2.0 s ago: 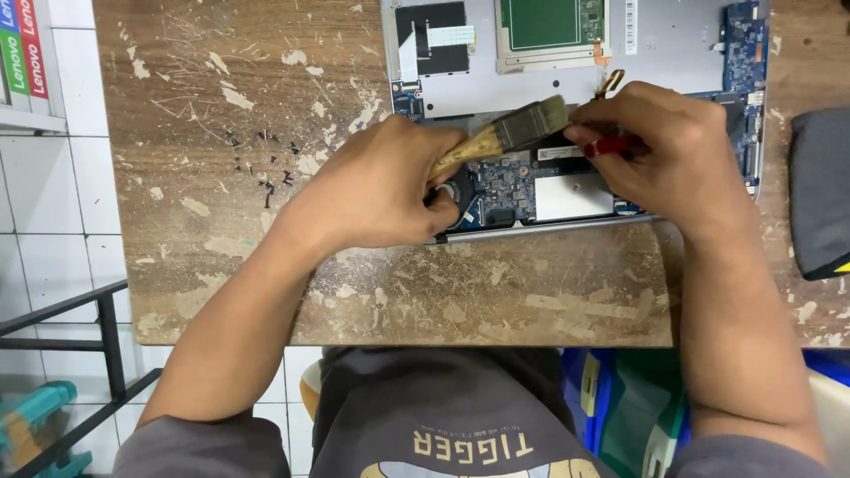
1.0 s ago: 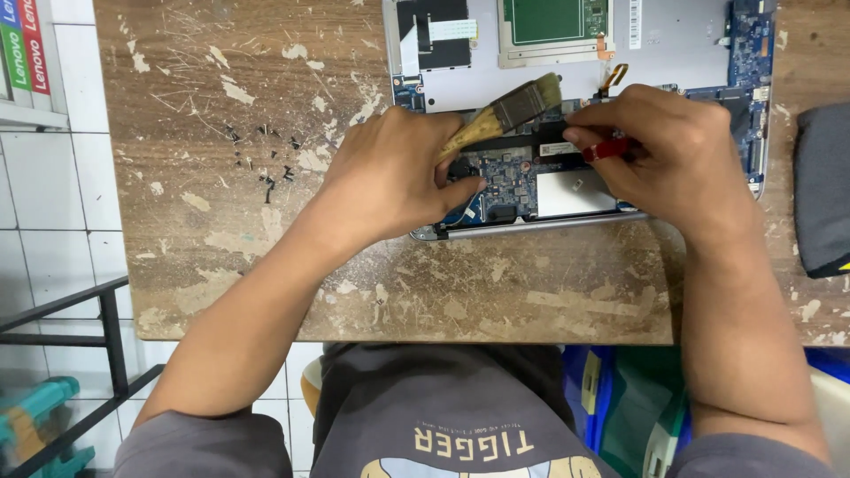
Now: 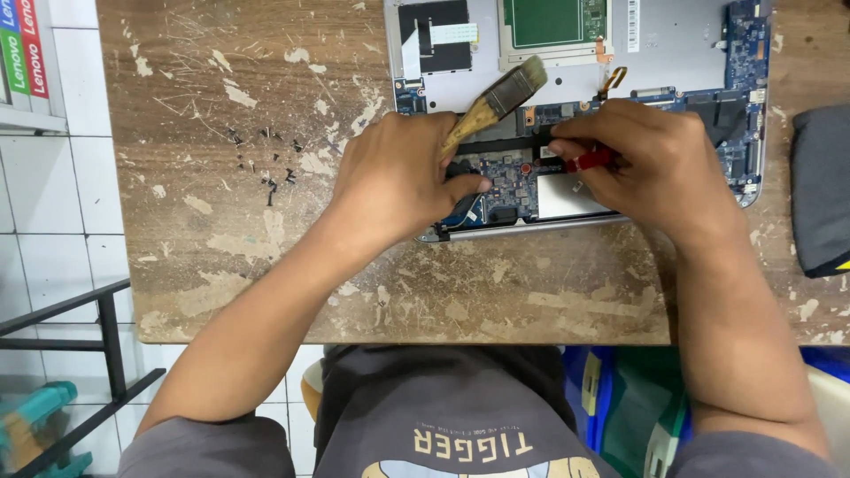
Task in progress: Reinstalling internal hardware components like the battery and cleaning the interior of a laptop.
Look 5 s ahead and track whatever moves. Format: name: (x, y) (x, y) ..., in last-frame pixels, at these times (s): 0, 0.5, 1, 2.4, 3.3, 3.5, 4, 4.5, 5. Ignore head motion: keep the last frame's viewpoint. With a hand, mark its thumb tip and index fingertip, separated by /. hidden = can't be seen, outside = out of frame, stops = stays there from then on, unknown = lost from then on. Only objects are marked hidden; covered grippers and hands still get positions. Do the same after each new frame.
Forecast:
wooden-handled paintbrush: (478, 117) (481, 120) (475, 109) (503, 142) stops
red-handled screwdriver: (584, 161) (584, 162) (590, 162) (528, 233) (528, 233) (526, 232) (513, 228) (510, 226) (511, 233)
left hand: (485, 186)/(444, 174) (481, 181)/(442, 177) (474, 154)/(440, 168) (478, 222)/(483, 192) (460, 212)/(459, 204) (454, 210)/(460, 202) (468, 222)/(471, 194) stops
right hand: (563, 143)/(563, 131) (557, 144)/(559, 134) (565, 143)/(568, 133) (519, 214)/(506, 208) (511, 212)/(497, 198) (517, 206)/(502, 201) (507, 218)/(497, 205) (507, 218)/(492, 209) (503, 216)/(491, 212)

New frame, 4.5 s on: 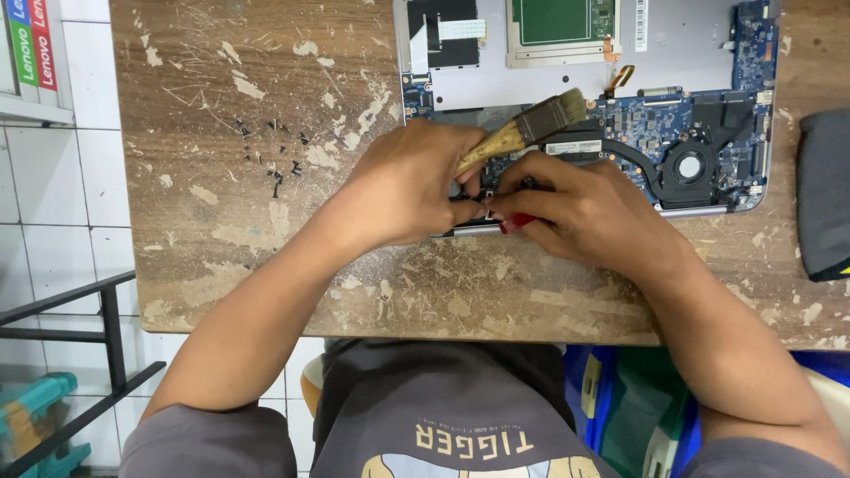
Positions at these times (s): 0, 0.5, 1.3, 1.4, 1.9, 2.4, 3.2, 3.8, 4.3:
wooden-handled paintbrush: (507, 138) (506, 139) (506, 139) (506, 139) (505, 139) (484, 109) (485, 130) (491, 147) (490, 139)
red-handled screwdriver: (515, 222) (516, 229) (518, 228) (517, 226) (511, 239) (516, 248) stops
left hand: (469, 220)/(476, 189) (476, 221)/(475, 189) (476, 219)/(474, 189) (475, 219)/(474, 190) (476, 219)/(475, 190) (469, 189)/(442, 180) (458, 222)/(437, 189) (458, 224)/(443, 192) (462, 218)/(442, 188)
right hand: (512, 214)/(497, 205) (508, 211)/(496, 208) (508, 215)/(495, 204) (505, 222)/(499, 207) (512, 228)/(505, 215) (525, 220)/(495, 208) (510, 224)/(494, 219) (510, 232)/(487, 208) (522, 217)/(484, 208)

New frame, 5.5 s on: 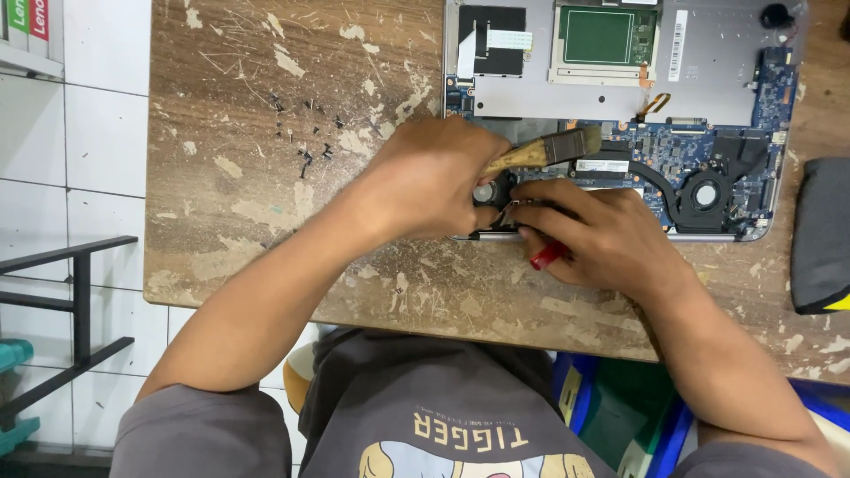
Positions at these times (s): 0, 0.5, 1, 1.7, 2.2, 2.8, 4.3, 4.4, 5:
wooden-handled paintbrush: (529, 154) (529, 153) (526, 155) (528, 154) (531, 162) (526, 155) (422, 16) (423, 15) (328, 8)
red-handled screwdriver: (547, 254) (557, 256) (542, 261) (538, 265) (543, 262) (535, 260) (558, 255) (556, 253) (569, 232)
left hand: (479, 220)/(469, 198) (485, 217)/(469, 201) (475, 224)/(467, 200) (471, 229)/(465, 201) (470, 235)/(473, 207) (470, 226)/(470, 196) (470, 75)/(425, 27) (469, 75)/(423, 34) (362, 7)/(366, 17)
right hand: (526, 226)/(518, 221) (531, 226)/(529, 221) (524, 243)/(516, 228) (520, 248)/(507, 234) (520, 238)/(506, 230) (516, 241)/(509, 235) (530, 259)/(536, 229) (528, 258)/(535, 230) (544, 249)/(579, 215)

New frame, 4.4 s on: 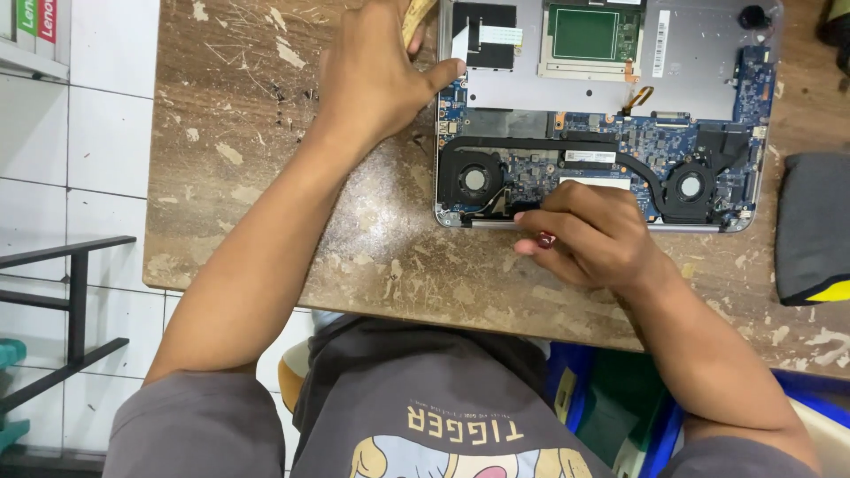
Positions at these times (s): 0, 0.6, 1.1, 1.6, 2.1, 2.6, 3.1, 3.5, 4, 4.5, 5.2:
wooden-handled paintbrush: (418, 13) (329, 2) (310, 179) (347, 208) (357, 205) stops
red-handled screwdriver: (545, 239) (557, 220) (538, 179) (575, 151) (498, 157) (433, 131) (345, 117) (350, 114) (346, 104) stops
left hand: (462, 71)/(418, 31) outside/(364, 10) (302, 193)/(296, 163) (346, 220)/(325, 193) (301, 169)/(280, 152) (313, 169)/(298, 142) (296, 162)/(271, 135) (296, 155)/(271, 126) (307, 143)/(293, 133) (314, 149)/(294, 132) (289, 139)/(282, 130)
right hand: (517, 244)/(525, 217) (533, 238)/(566, 203) (547, 188)/(548, 164) (586, 159)/(594, 129) (520, 165)/(524, 151) (434, 137)/(444, 111) (344, 127)/(348, 101) (352, 117)/(361, 103) (349, 106)/(362, 86) (350, 101)/(364, 81) (350, 109)/(357, 86)

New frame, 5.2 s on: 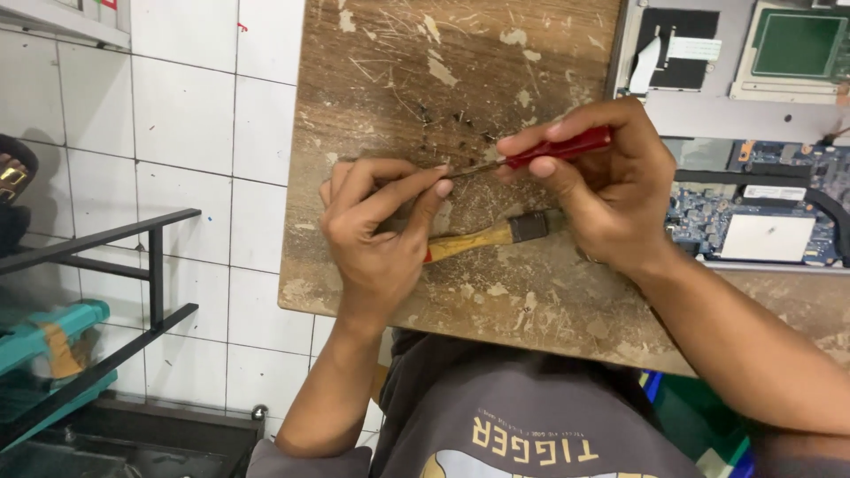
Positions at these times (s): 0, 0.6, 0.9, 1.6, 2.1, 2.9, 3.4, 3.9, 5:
red-handled screwdriver: (534, 154) (668, 154) (792, 137) (740, 104) (707, 114) (668, 135) (667, 130) (670, 130) (680, 146)
tiny black screw: (446, 177) (525, 203) (638, 173) hidden hidden hidden hidden hidden hidden
left hand: (452, 182)/(444, 172) (536, 209)/(523, 202) (611, 215)/(598, 145) (617, 184)/(628, 116) (618, 184)/(628, 112) (610, 186)/(620, 116) (571, 131)/(625, 91) (577, 123)/(623, 97) (714, 143)/(751, 116)
right hand: (535, 159)/(553, 136) (663, 158)/(759, 102) (768, 129)/outside (716, 111)/(815, 91) (686, 130)/(773, 110) (629, 143)/(699, 116) (643, 131)/(713, 111) (629, 136)/(724, 119) (634, 135)/(691, 108)

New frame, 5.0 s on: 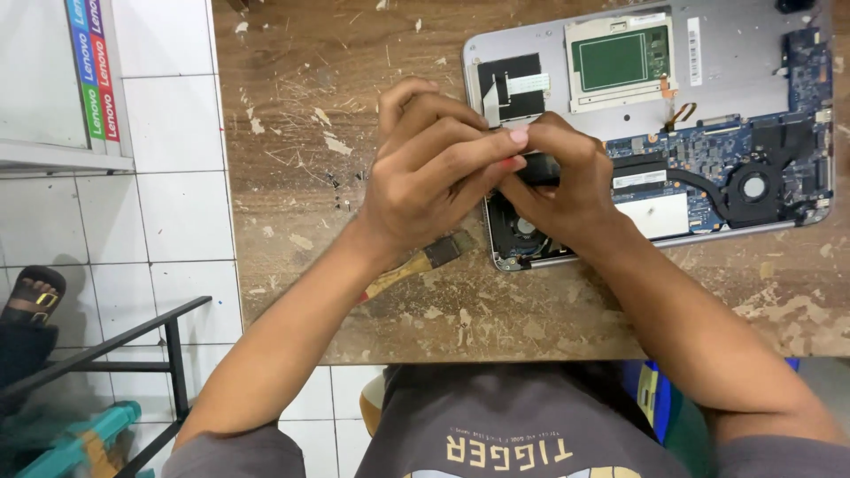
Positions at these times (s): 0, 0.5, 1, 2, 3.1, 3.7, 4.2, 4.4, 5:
red-handled screwdriver: (509, 163) hidden hidden hidden (524, 153) (542, 114) (580, 86) (564, 103) (471, 185)
left hand: (523, 158)/(517, 137) (518, 138)/(533, 130) (516, 137)/(523, 131) (509, 140)/(496, 133) (523, 161)/(519, 162) (478, 124)/(516, 105) (463, 177)/(489, 168) (455, 125)/(485, 118) (363, 112)/(394, 115)
right hand: (493, 159)/(515, 132) (505, 145)/(506, 151) (491, 143)/(479, 118) (487, 150)/(477, 120) (500, 151)/(496, 142) (515, 129)/(517, 121) (564, 89)/(653, 31) (553, 106)/(615, 63) (470, 190)/(491, 164)

